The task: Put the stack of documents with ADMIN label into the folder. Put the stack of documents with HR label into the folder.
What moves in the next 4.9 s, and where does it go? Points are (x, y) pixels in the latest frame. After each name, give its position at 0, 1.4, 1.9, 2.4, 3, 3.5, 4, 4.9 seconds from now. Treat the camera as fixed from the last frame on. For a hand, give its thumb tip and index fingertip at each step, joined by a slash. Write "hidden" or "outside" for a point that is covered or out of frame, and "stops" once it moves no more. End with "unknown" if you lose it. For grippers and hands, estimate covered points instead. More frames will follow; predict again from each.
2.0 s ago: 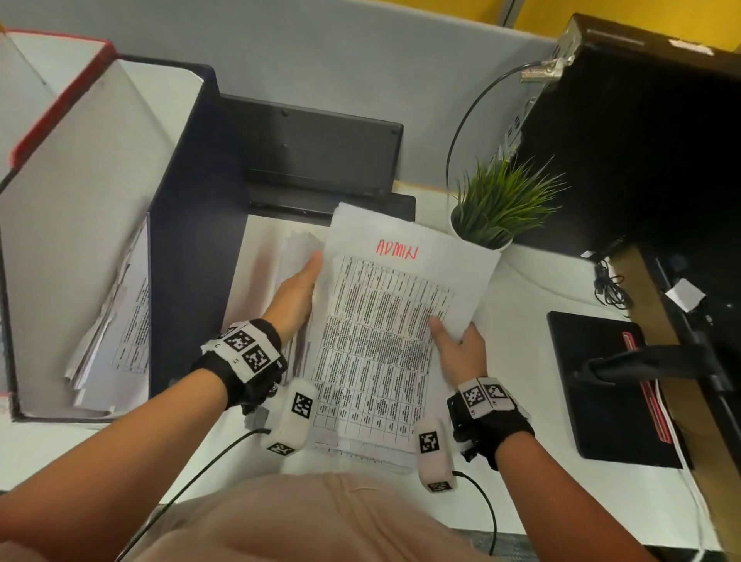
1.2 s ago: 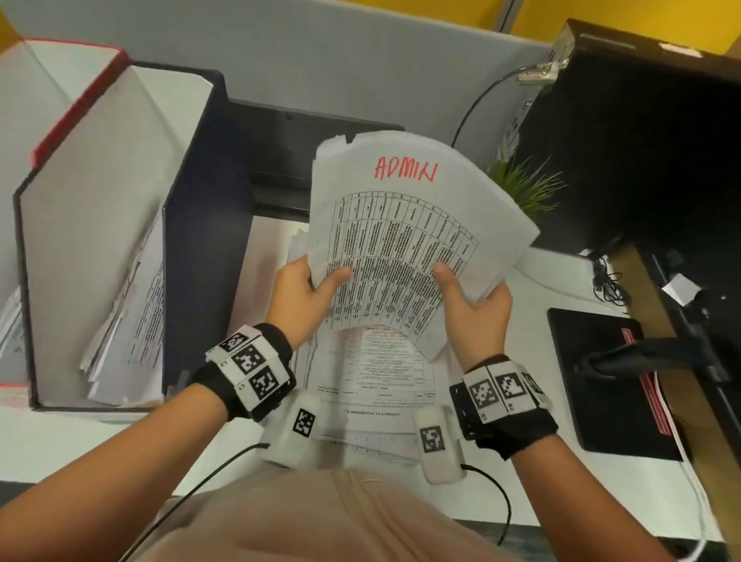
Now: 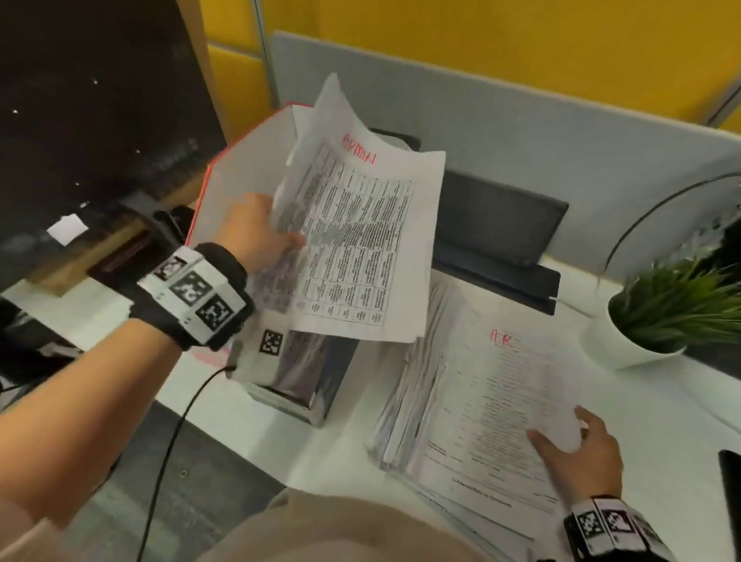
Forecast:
stack of papers labelled ADMIN: (353, 226) (305, 320) stops
stack of papers labelled HR: (496, 417) (496, 417) (496, 417) (500, 411) (504, 423) (504, 436) (511, 427) (506, 441)
left hand: (305, 235)/(291, 217) (373, 205)/(390, 194) (451, 357)/(432, 362) (443, 338)/(443, 348) (430, 347)/(455, 352) (456, 346)/(444, 344) (448, 345)/(466, 348) (451, 356)/(424, 346)
right hand: (528, 431)/(575, 410) (521, 437)/(574, 413) (501, 440)/(565, 411) (539, 411)/(575, 390) (546, 430)/(555, 408) (554, 449)/(560, 444) (554, 425)/(571, 401) (562, 455)/(570, 450)

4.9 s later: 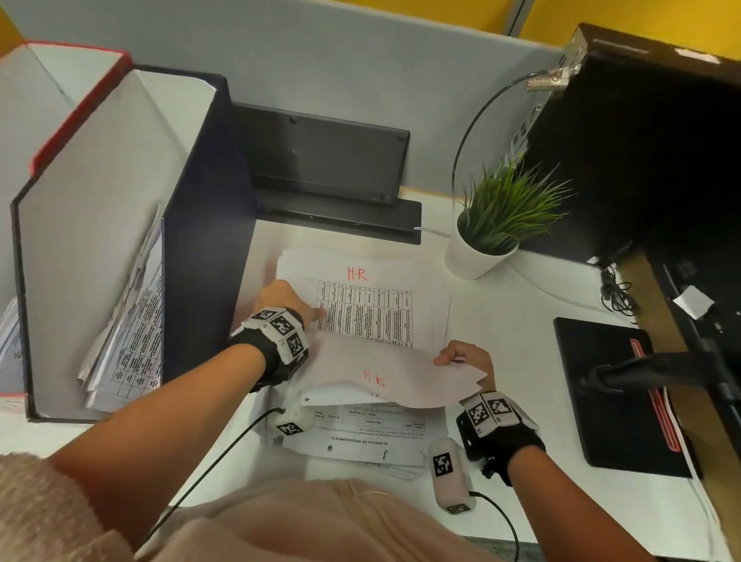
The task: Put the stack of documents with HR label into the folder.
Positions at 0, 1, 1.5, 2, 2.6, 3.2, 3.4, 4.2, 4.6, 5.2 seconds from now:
stack of papers labelled HR: (376, 380) (384, 371) (378, 377) (378, 369) (379, 378) (376, 383) (374, 383) (379, 372) (396, 325) (411, 262)
left hand: (328, 312)/(295, 311) (303, 312)/(321, 313) (327, 272)/(321, 291) (329, 297)/(341, 294) (304, 280)/(303, 299) (338, 314)/(306, 312) (338, 308)/(312, 307) (322, 310)/(330, 307) (355, 307)/(350, 282) (352, 261)/(349, 241)
right hand: (441, 367)/(442, 363) (429, 336)/(458, 295) (444, 357)/(446, 358) (445, 352)/(448, 354) (440, 361)/(442, 360) (443, 363)/(450, 362) (442, 365)/(445, 356) (424, 339)/(440, 340) (452, 294)/(454, 294) (453, 264)/(478, 247)

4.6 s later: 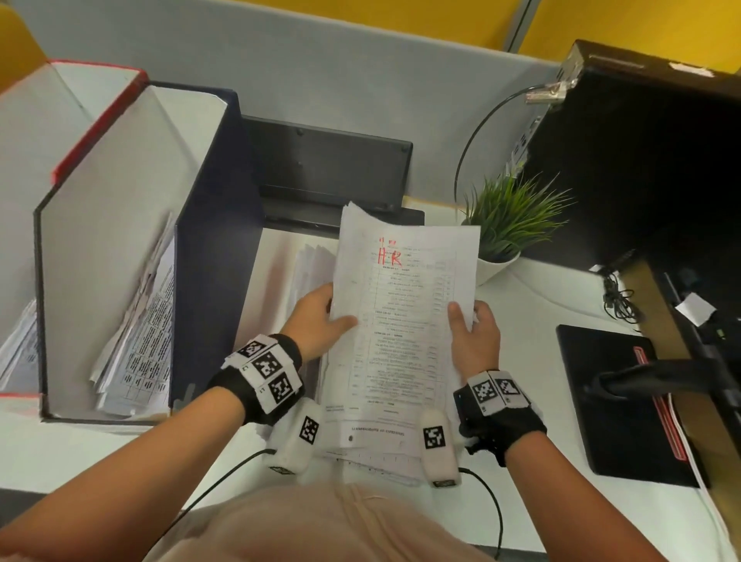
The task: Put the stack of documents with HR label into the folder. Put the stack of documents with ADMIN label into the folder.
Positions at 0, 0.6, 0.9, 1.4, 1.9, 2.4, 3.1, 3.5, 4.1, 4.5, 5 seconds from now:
stack of papers labelled HR: (399, 330) (413, 267) (397, 273) (280, 165) outside (51, 279) (22, 342) stops
left hand: (359, 313)/(354, 288) (357, 267)/(353, 248) (356, 300)/(352, 282) (223, 188)/(220, 184) outside (44, 302)/(46, 287) (179, 152)/(194, 144) (329, 319)/(315, 326) (312, 310)/(319, 301) (304, 322)/(319, 322) (325, 310)/(302, 316)
right hand: (455, 301)/(457, 300) (455, 270)/(479, 253) (420, 300)/(438, 291) (410, 291)/(429, 262) (403, 364)/(427, 338) (403, 379)/(429, 343) (403, 377)/(428, 342) (403, 378)/(430, 342) (397, 394)/(415, 335) (423, 351)/(444, 330) (439, 366)/(443, 367)

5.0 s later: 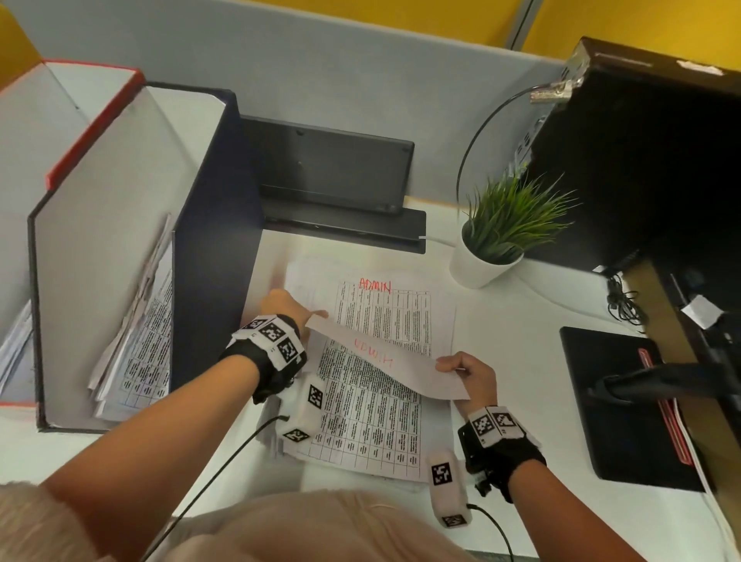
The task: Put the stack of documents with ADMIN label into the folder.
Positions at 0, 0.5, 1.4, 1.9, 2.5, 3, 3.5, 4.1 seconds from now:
stack of papers labelled ADMIN: (370, 388) (371, 388) (374, 388) (375, 389) (377, 392) (377, 395) (380, 391) (393, 353)
left hand: (326, 313)/(303, 319) (310, 315)/(318, 311) (316, 289)/(327, 299) (337, 310)/(333, 295) (317, 318)/(333, 316) (338, 326)/(325, 319) (319, 327)/(335, 325) (334, 270)/(358, 290)
right hand: (441, 370)/(446, 372) (441, 374)/(443, 364) (437, 367)/(444, 367) (452, 375)/(449, 375) (428, 364)/(438, 355) (438, 372)/(443, 368) (430, 363)/(452, 345) (443, 322)/(450, 314)

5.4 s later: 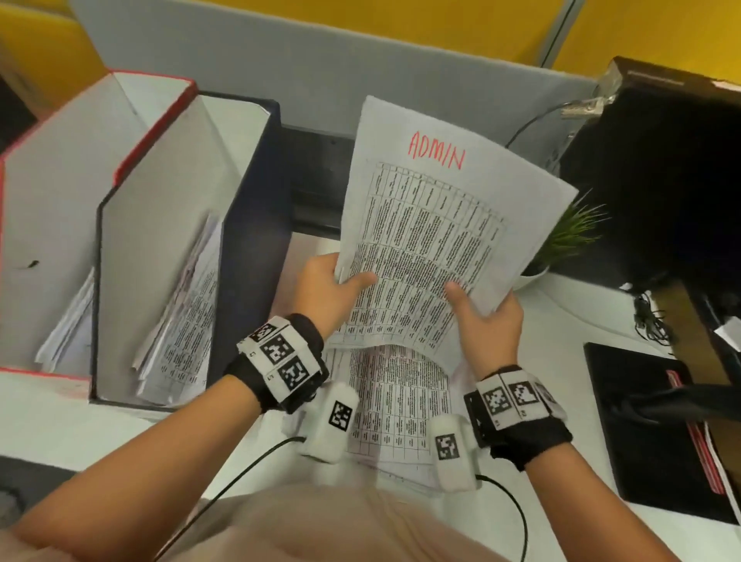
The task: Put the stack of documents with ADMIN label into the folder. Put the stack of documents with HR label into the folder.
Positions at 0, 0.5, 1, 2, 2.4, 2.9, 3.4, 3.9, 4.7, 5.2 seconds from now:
stack of papers labelled ADMIN: (426, 238) (223, 162) (189, 253) (183, 324) stops
stack of papers labelled HR: (394, 400) (394, 400) (394, 400) (394, 400) (394, 400) (389, 365) (392, 377) (397, 384) (394, 379) (400, 390)
left hand: (375, 272)/(368, 265) (177, 186)/(152, 179) (174, 256)/(157, 254) (330, 202)/(335, 199) (356, 327)/(330, 332) (339, 310)/(349, 294) (328, 311)/(344, 318) (358, 318)/(353, 304) (323, 309)/(320, 317) (335, 309)/(328, 325)
right hand: (450, 285)/(468, 267) (437, 337)/(454, 314) (429, 376)/(467, 339) (425, 376)/(460, 344) (421, 377)/(461, 346) (442, 359)/(468, 334) (442, 355)/(452, 341) (460, 373)/(460, 373) (457, 377)/(464, 377) (463, 381)/(462, 375)

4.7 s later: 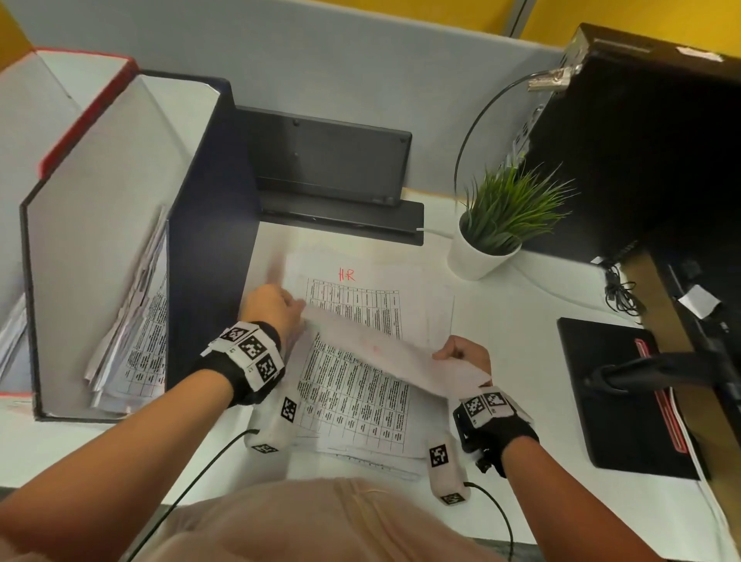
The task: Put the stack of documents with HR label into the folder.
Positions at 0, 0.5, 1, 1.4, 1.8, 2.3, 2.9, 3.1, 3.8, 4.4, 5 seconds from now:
stack of papers labelled HR: (365, 373) (372, 384) (370, 363) (374, 383) (370, 382) (365, 372) (370, 377) (369, 377) (370, 376) (372, 380) (376, 386)
left hand: (295, 302)/(292, 310) (308, 302)/(301, 318) (312, 300)/(335, 292) (324, 317)/(298, 329) (306, 312)/(302, 326) (305, 295)/(315, 288) (318, 318)/(343, 312) (297, 308)/(311, 297) (306, 309)/(314, 310) (315, 319)/(320, 321) (330, 312)/(313, 316)
right hand: (436, 362)/(441, 363) (442, 366)/(440, 360) (425, 353)/(437, 342) (437, 372)/(440, 371) (439, 371)/(439, 355) (446, 361)/(445, 361) (423, 358)/(432, 343) (439, 370)/(444, 368) (447, 371)/(448, 371) (423, 362)/(444, 343) (439, 371)/(440, 369)

